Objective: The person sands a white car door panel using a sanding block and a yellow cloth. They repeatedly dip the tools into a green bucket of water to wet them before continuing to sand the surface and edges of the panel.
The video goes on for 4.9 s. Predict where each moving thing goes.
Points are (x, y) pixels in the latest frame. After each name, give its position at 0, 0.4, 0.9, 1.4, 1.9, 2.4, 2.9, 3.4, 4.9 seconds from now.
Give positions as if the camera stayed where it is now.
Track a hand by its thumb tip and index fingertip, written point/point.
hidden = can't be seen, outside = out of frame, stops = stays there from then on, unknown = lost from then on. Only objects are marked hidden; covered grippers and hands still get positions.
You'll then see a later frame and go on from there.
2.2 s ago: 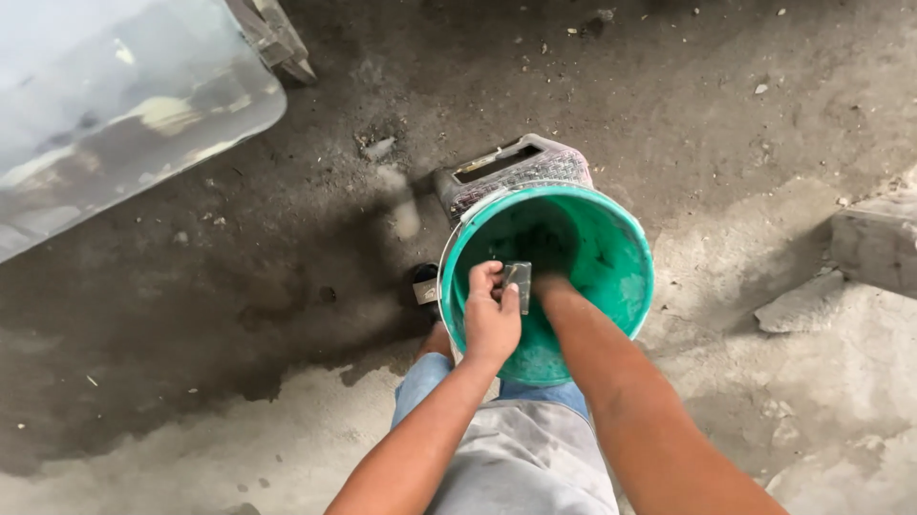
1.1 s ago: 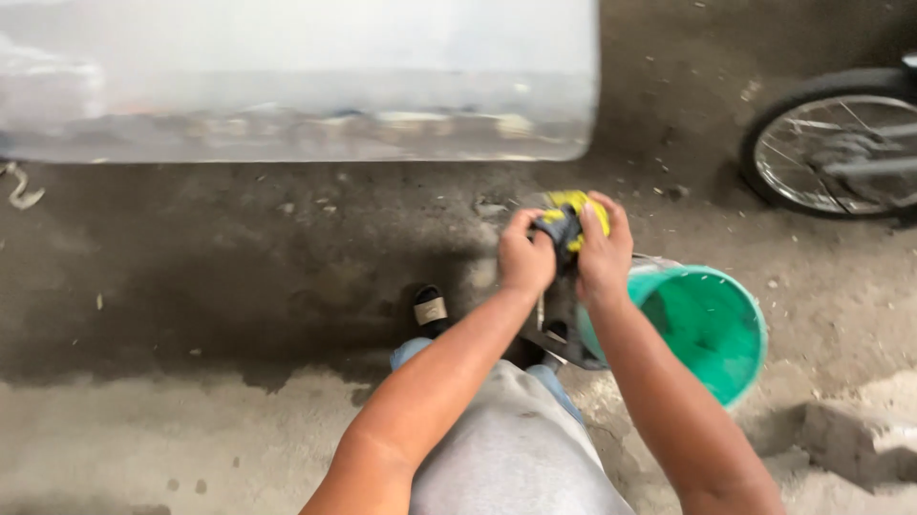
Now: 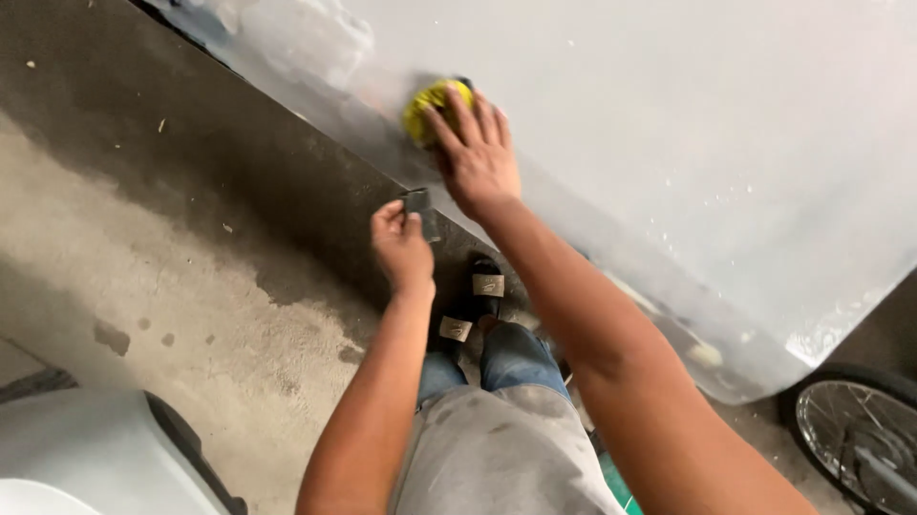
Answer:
small dark sanding block: (421, 215) (417, 147) (528, 178) (360, 99) (304, 85) (301, 88) (377, 121) (396, 144) (333, 108)
yellow and black cloth: (436, 110) (548, 179) (569, 129) (565, 127) (420, 91) (436, 81) (436, 77) (457, 62) (398, 47)
left hand: (416, 212)/(403, 202) (410, 149)/(401, 133) (538, 216)/(524, 175) (424, 142)/(383, 113) (362, 122)/(322, 99) (363, 130)/(320, 104) (410, 174)/(376, 133) (433, 198)/(401, 154) (359, 158)/(321, 106)
right hand: (440, 153)/(437, 108) (550, 215)/(546, 175) (549, 152)/(558, 122) (547, 149)/(554, 117) (420, 123)/(406, 94) (432, 110)/(429, 73) (429, 108)/(429, 73) (450, 95)/(453, 61) (387, 71)/(393, 38)

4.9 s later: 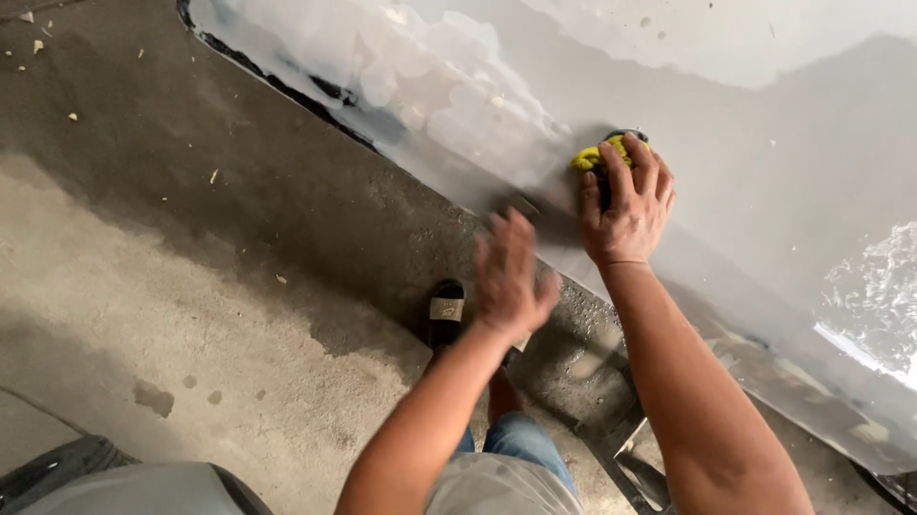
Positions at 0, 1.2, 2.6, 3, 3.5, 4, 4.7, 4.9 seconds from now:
small dark sanding block: (519, 209) (542, 231) (486, 182) (556, 226) (607, 273) (638, 305) (522, 226) (478, 204)
yellow and black cloth: (608, 154) (607, 160) (775, 268) stops
left hand: (544, 259)/(507, 209) (556, 291)/(534, 240) (552, 230)/(509, 195) (572, 279)/(559, 236) (605, 324)/(594, 278) (627, 348)/(615, 302) (557, 275)/(524, 238) (542, 252)/(493, 222)
right hand: (590, 176)/(603, 146) (592, 185)/(605, 154) (753, 273)/(774, 257) stops

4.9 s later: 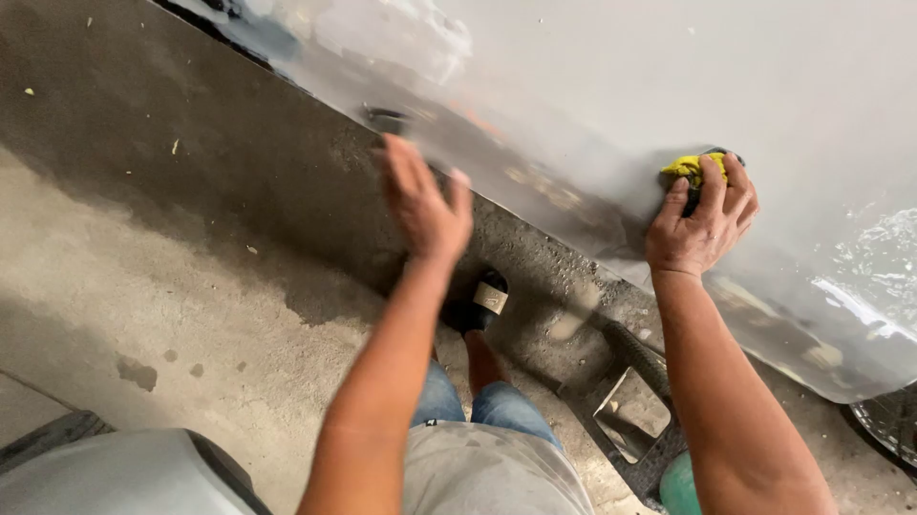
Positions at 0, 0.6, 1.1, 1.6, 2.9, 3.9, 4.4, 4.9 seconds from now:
small dark sanding block: (385, 123) (371, 107) (286, 79) hidden (364, 176) (397, 200) (423, 206) (455, 126)
yellow and black cloth: (699, 172) (699, 170) (699, 170) (700, 171) (395, 188) (415, 195) (448, 194) (557, 147)
left hand: (458, 173)/(404, 142) (446, 152)/(383, 122) (387, 117)/(332, 91) (412, 221)/(394, 205) (380, 200)/(365, 187) (400, 206)/(393, 208) (428, 211)/(425, 191) (456, 148)/(453, 129)
right hand: (681, 181)/(700, 160) (683, 184)/(700, 161) (685, 187)/(699, 161) (689, 186)/(700, 162) (389, 189)/(391, 176) (412, 193)/(416, 184) (449, 212)/(456, 186) (588, 169)/(590, 128)

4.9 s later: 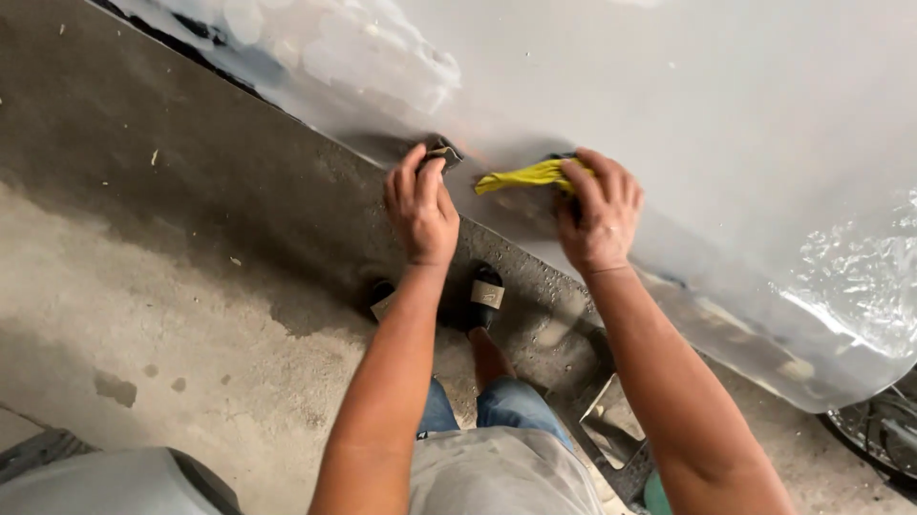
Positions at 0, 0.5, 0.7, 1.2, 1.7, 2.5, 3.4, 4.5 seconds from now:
small dark sanding block: (440, 154) (455, 174) (520, 226) hidden hidden outside outside (723, 502)
yellow and black cloth: (542, 176) (623, 155) (573, 193) (669, 379) outside outside hidden hidden
left hand: (441, 176)/(438, 158) (473, 198)/(466, 186) (519, 236)/(509, 221) (645, 390)/(661, 380) outside outside outside (722, 512)/(715, 501)
right hand: (571, 200)/(574, 162) (634, 185)/(648, 152) (591, 222)/(598, 196) (692, 393)/(699, 382) outside outside outside (646, 466)/(650, 456)

